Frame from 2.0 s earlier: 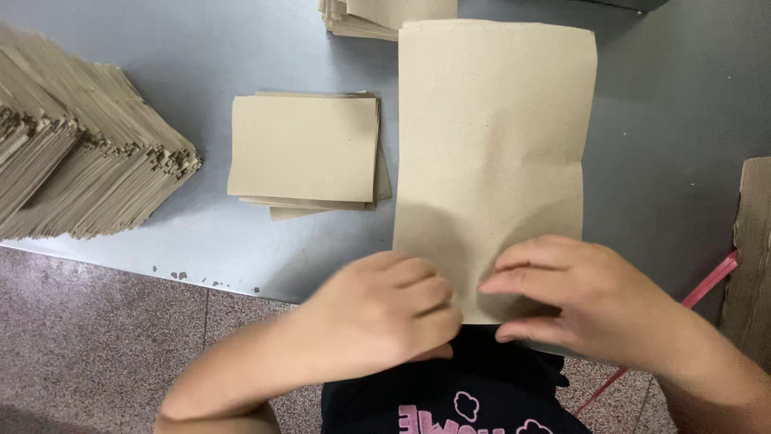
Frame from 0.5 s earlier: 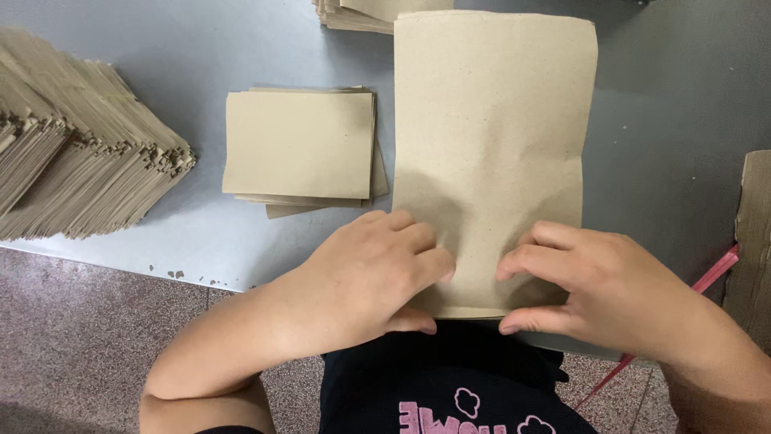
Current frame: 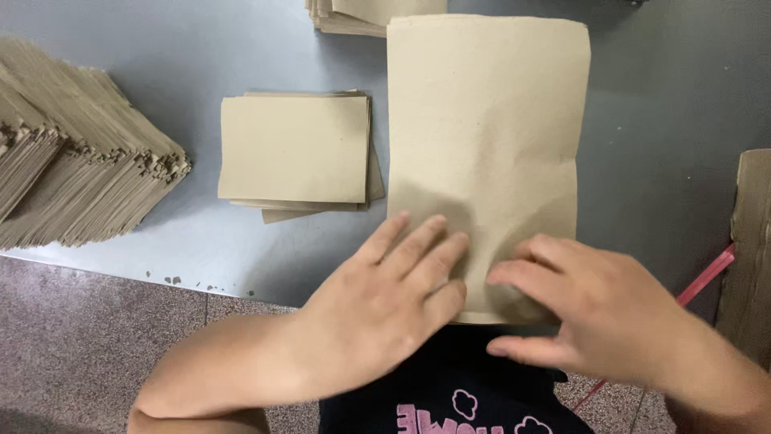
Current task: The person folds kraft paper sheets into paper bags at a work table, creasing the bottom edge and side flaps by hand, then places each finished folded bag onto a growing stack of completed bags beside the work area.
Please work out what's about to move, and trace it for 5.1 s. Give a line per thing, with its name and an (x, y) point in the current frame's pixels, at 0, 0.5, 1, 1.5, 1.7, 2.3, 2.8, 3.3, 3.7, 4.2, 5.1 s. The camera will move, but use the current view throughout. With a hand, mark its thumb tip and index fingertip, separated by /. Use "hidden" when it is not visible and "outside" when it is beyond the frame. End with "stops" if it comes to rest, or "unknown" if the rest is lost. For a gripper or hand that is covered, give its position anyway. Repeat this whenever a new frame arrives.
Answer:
kraft paper sheet: (485, 166) (483, 196) (490, 205) (480, 167) (482, 162) (473, 164) (473, 160) (343, 150) (289, 156) stops
kraft paper sheet: hidden hidden (480, 289) (480, 289) (480, 289) (480, 289) (480, 289) (480, 289) (480, 289) (487, 168) (483, 165)
left hand: (430, 318)/(468, 272) (434, 339)/(453, 303) (429, 249)/(421, 226) (409, 209)/(417, 188) (403, 211)/(414, 188) (417, 216)/(418, 186) (414, 243)/(395, 183) (273, 193)/(262, 140) (385, 274)/(377, 243) (425, 327)/(429, 309) (425, 335)/(414, 314)
right hand: (498, 346)/(497, 277) (548, 325)/(503, 288) (553, 221)/(571, 189) (540, 179)/(604, 126) (533, 207)/(570, 141) (558, 174)/(565, 149) (544, 290)/(543, 223) (484, 328)/(485, 294) (495, 324)/(489, 290) (500, 335)/(483, 291) (499, 332)/(483, 289)

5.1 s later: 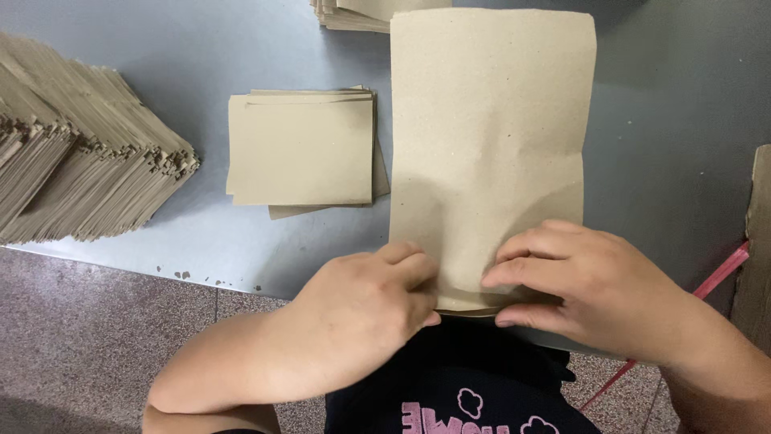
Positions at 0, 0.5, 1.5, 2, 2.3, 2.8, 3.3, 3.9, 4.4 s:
kraft paper sheet: (490, 160) (493, 157) (509, 106) (495, 103) (497, 101) (489, 100) (487, 81) (283, 144) (283, 144)
kraft paper sheet: hidden hidden (487, 255) (487, 255) (487, 255) (487, 255) (487, 255) (494, 159) (488, 164)
left hand: (431, 331)/(420, 311) (422, 327)/(418, 297) (434, 140)/(407, 156) (425, 118)/(424, 93) (456, 181)/(428, 109) (446, 187)/(473, 150) (441, 170)/(468, 131) (379, 265)/(369, 244) (433, 293)/(454, 276)
right hand: (506, 329)/(490, 286) (509, 325)/(492, 285) (568, 142)/(606, 92) (565, 119)/(593, 84) (447, 232)/(457, 172) (488, 331)/(493, 272) (494, 312)/(479, 273) (494, 313)/(476, 276) (538, 299)/(497, 270)

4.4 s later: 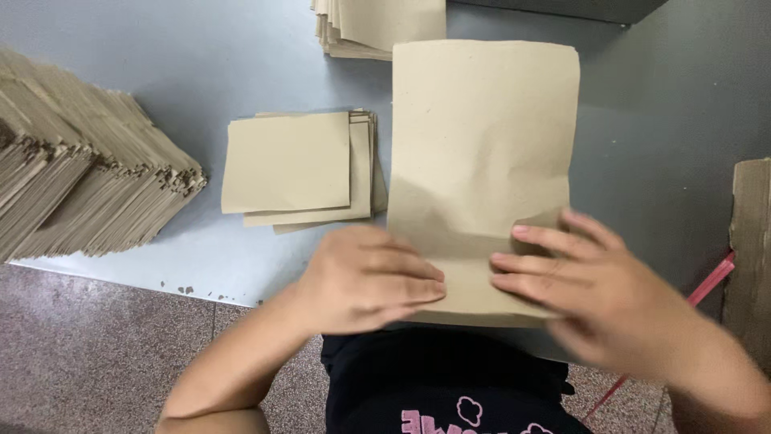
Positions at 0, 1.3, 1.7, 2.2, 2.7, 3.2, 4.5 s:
kraft paper sheet: (483, 181) (489, 121) (468, 125) (299, 155) (299, 155) (299, 155) hidden
kraft paper sheet: hidden (475, 260) (475, 260) (475, 260) (487, 166) (489, 111) (302, 137)
left hand: (432, 307)/(453, 290) (442, 196)/(457, 158) (394, 195)/(413, 167) (371, 275)/(366, 248) (398, 205)/(443, 179) (425, 122)/(377, 33) (276, 205)/(287, 191)
right hand: (535, 312)/(494, 283) (513, 250)/(514, 193) (480, 343)/(474, 289) (489, 339)/(477, 294) (534, 262)/(528, 217) (567, 130)/(617, 69) (481, 351)/(470, 287)

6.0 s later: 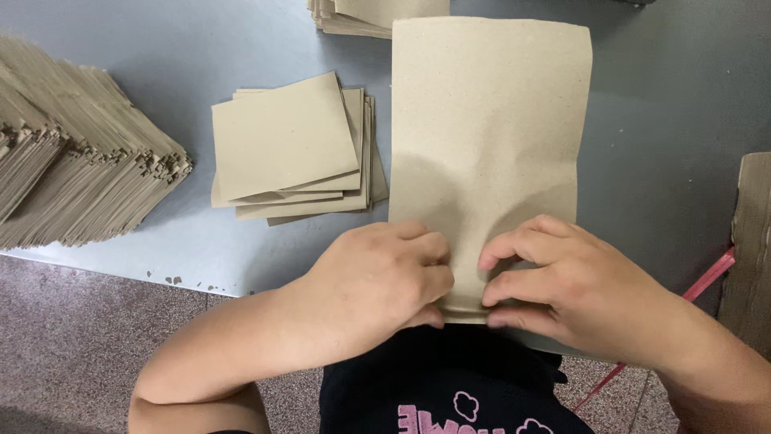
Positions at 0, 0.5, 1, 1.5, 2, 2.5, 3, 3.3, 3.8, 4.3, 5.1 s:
kraft paper sheet: (488, 166) (491, 173) (488, 167) (484, 172) (486, 119) (489, 112) (489, 106) (499, 102) (474, 94) (279, 140) (279, 140)
kraft paper sheet: hidden hidden hidden hidden (472, 252) (472, 252) (472, 252) (472, 252) (472, 252) (472, 252) (493, 164)
left hand: (432, 332)/(432, 298) (430, 325)/(435, 308) (428, 340)/(422, 308) (416, 247)/(466, 230) (448, 132)/(381, 16) (437, 107)/(455, 45) (433, 107)/(390, 27) (436, 84)/(459, 14) (421, 182)/(451, 151) (325, 202)/(319, 181) (439, 326)/(432, 272)
right hand: (494, 330)/(496, 305) (497, 347)/(501, 313) (495, 340)/(498, 310) (505, 355)/(478, 280) (552, 156)/(611, 90) (553, 134)/(577, 93) (548, 125)/(569, 87) (482, 236)/(484, 181) (489, 332)/(490, 293) (504, 329)/(505, 301) (508, 337)/(500, 283)

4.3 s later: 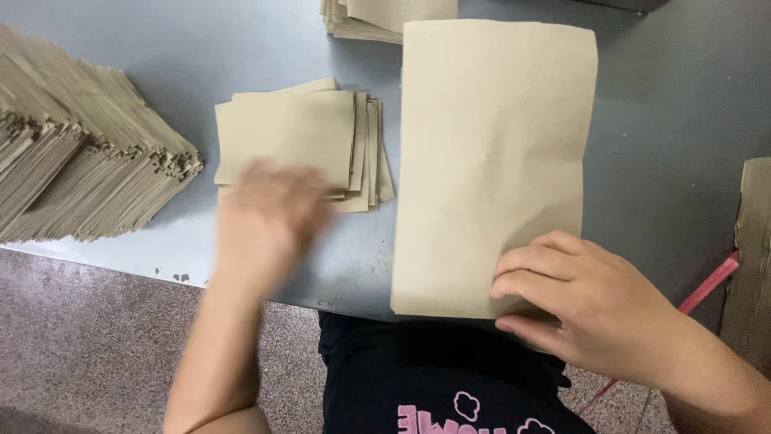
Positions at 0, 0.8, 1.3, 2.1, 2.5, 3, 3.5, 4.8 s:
kraft paper sheet: (494, 169) (499, 168) (499, 167) (496, 155) (513, 119) (485, 117) (514, 129) (494, 132)
left hand: (329, 203)/(323, 181) (441, 327)/(435, 273) (425, 339)/(443, 281) (443, 284)/(455, 247) (435, 222)/(465, 120) (416, 142)/(426, 97) (421, 173)/(442, 162) (427, 201)/(408, 137)
right hand: (506, 331)/(508, 303) (510, 340)/(502, 286) (513, 329)/(508, 290) (551, 274)/(534, 235) (605, 149)/(589, 175) (573, 118)/(603, 96) (551, 187)/(577, 155) (522, 285)/(541, 258)

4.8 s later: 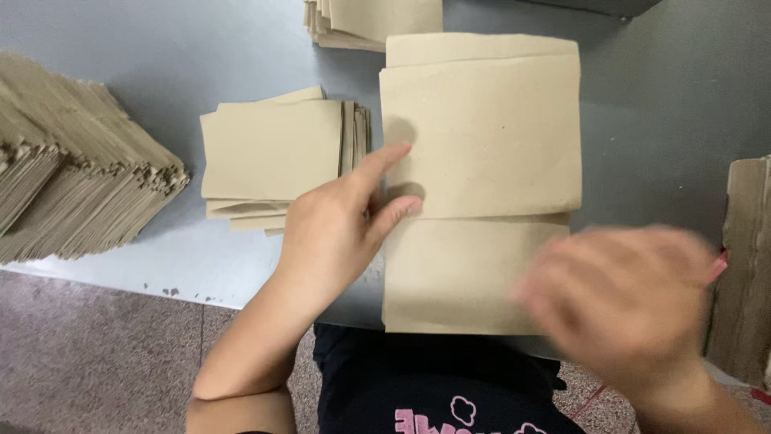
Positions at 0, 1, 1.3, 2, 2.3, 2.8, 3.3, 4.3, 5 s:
kraft paper sheet: (482, 139) (272, 158) (272, 158) (272, 158) (272, 158) (272, 158) (272, 158) hidden hidden
kraft paper sheet: (470, 275) (483, 175) (479, 178) (480, 119) (480, 116) (479, 111) (485, 108) (284, 166) (284, 166)
kraft paper sheet: hidden hidden hidden (475, 260) (475, 260) (475, 260) (475, 260) (488, 173) (485, 176)
left hand: (418, 206)/(398, 142) (398, 359)/(426, 265) (428, 260)/(458, 228) (420, 139)/(431, 116) (419, 128)/(429, 115) (431, 121)/(429, 102) (440, 185)/(443, 104) (434, 349)/(448, 302) (420, 330)/(430, 310)
right hand: (515, 288)/(533, 260) (479, 324)/(475, 302) (503, 328)/(497, 306) (549, 137)/(586, 83) (549, 128)/(575, 89) (552, 128)/(568, 111) (557, 232)/(586, 177) (471, 331)/(465, 301) (477, 334)/(467, 301)

